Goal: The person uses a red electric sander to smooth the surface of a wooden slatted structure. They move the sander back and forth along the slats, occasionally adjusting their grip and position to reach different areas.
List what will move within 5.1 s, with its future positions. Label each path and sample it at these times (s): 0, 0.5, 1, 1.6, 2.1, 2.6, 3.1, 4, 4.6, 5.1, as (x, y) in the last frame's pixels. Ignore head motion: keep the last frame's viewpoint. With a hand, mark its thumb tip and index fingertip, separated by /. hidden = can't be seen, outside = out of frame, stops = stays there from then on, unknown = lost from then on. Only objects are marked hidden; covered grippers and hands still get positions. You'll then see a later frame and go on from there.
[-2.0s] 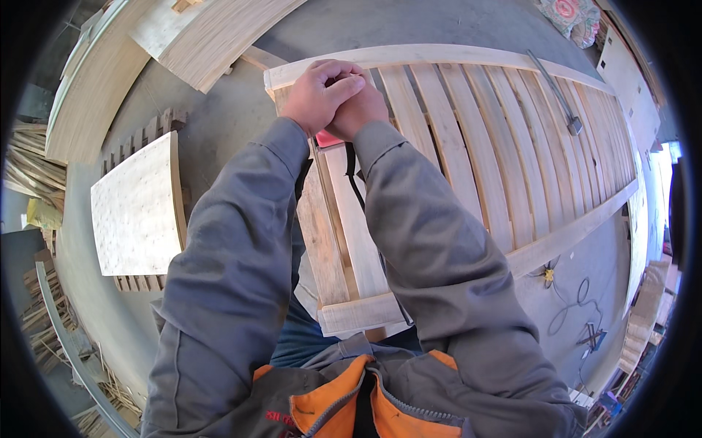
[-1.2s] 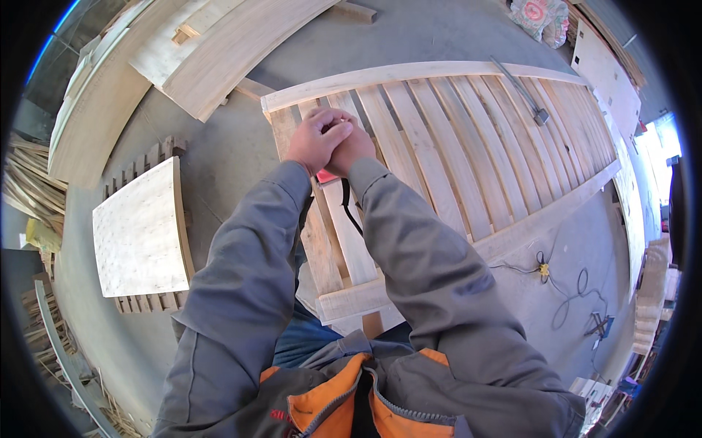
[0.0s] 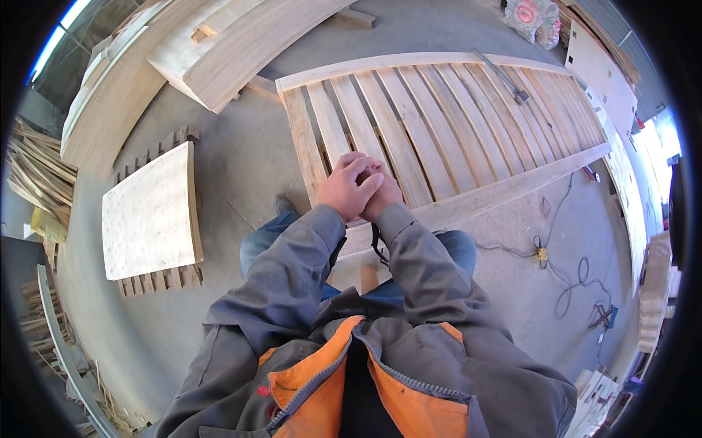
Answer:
red electric sander: (362, 203) (343, 171) (329, 131) (319, 98) (327, 112) (346, 163) (357, 194) (352, 188) (369, 191) (359, 186)
left hand: (376, 179)/(375, 167) (360, 138)/(360, 128) (345, 95)/(346, 91) (334, 62)/(335, 64) (340, 77)/(338, 76) (363, 129)/(364, 123) (375, 166)/(375, 156) (322, 229)/(314, 213) (326, 229)/(317, 213) (322, 223)/(308, 209)
right hand: (348, 198)/(349, 176) (336, 159)/(332, 139) (322, 119)/(324, 100) (310, 84)/(311, 67) (316, 101)/(312, 83) (337, 147)/(337, 127) (347, 179)/(347, 152) (348, 189)/(356, 152) (377, 182)/(387, 154) (366, 178)/(380, 149)

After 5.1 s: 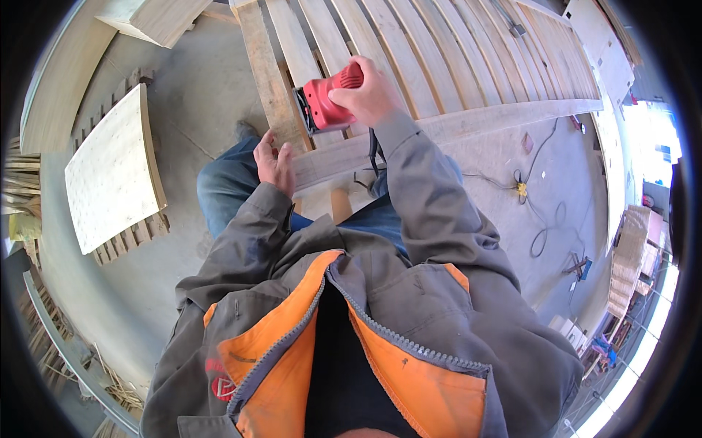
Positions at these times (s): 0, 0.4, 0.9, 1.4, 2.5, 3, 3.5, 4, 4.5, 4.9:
red electric sander: (328, 101) (340, 111) (336, 97) (335, 90) (301, 6) outside outside (312, 37) (334, 89) (344, 111)
left hand: (286, 146)/(270, 131) (287, 149)/(269, 132) (283, 148)/(265, 131) (288, 151)/(273, 134) (289, 173)/(272, 150) (288, 176)/(273, 152) (294, 171)/(275, 151) (291, 162)/(274, 142) (287, 152)/(275, 135) (288, 153)/(275, 136)
right hand: (336, 92)/(353, 60) (348, 102)/(362, 73) (347, 88)/(360, 63) (347, 80)/(360, 59) outside outside outside (319, 23)/(331, 13) (344, 80)/(357, 57) (355, 104)/(366, 77)

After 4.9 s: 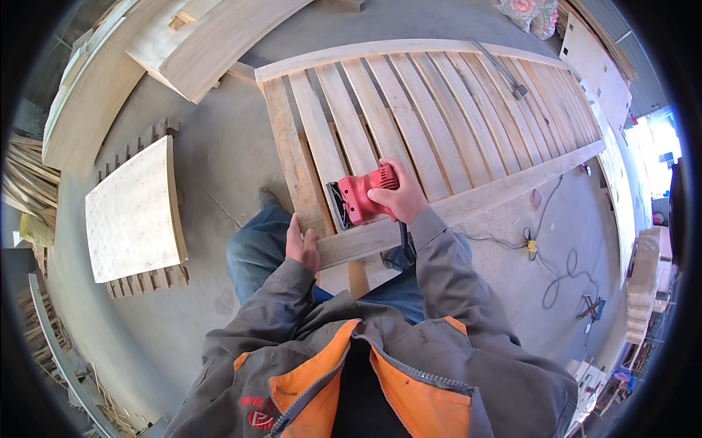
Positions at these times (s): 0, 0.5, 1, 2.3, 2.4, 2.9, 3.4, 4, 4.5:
red electric sander: (361, 197) (339, 134) (312, 88) (491, 206) (496, 215) (505, 224) (507, 222) (504, 210) (505, 210)
left hand: (309, 231)/(297, 212) (310, 238)/(296, 219) (307, 244)/(296, 220) (306, 112)/(301, 98) (309, 109)/(303, 96) (297, 102)/(296, 102) (304, 97)/(299, 97) (274, 110)/(270, 97) (324, 121)/(322, 112)
right hand: (371, 191)/(381, 162) (345, 123)/(357, 103) (320, 76)/(329, 67) (512, 215)/(511, 203) (517, 225)/(516, 212) (524, 234)/(524, 223) (525, 234)/(525, 224) (526, 220)/(522, 211) (528, 221)/(524, 213)

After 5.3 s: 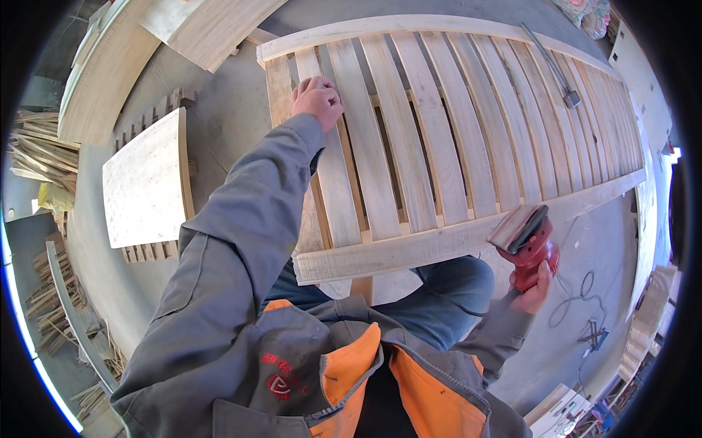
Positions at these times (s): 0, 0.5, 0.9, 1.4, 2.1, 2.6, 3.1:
red electric sander: (526, 242) (523, 233) (515, 234) (523, 243) (518, 236) (372, 195) (313, 211)
left hand: (336, 105)/(335, 106) (248, 116)/(246, 108) (331, 117)/(329, 99) (341, 107)/(343, 102) (262, 127)/(260, 127) (225, 197)/(217, 189) (236, 227)/(231, 215)
right hand: (546, 263)/(551, 247) (546, 256)/(552, 234) (539, 259)/(549, 231) (543, 264)/(555, 240) (538, 258)/(552, 232) (385, 207)/(418, 163) (315, 212)/(338, 166)

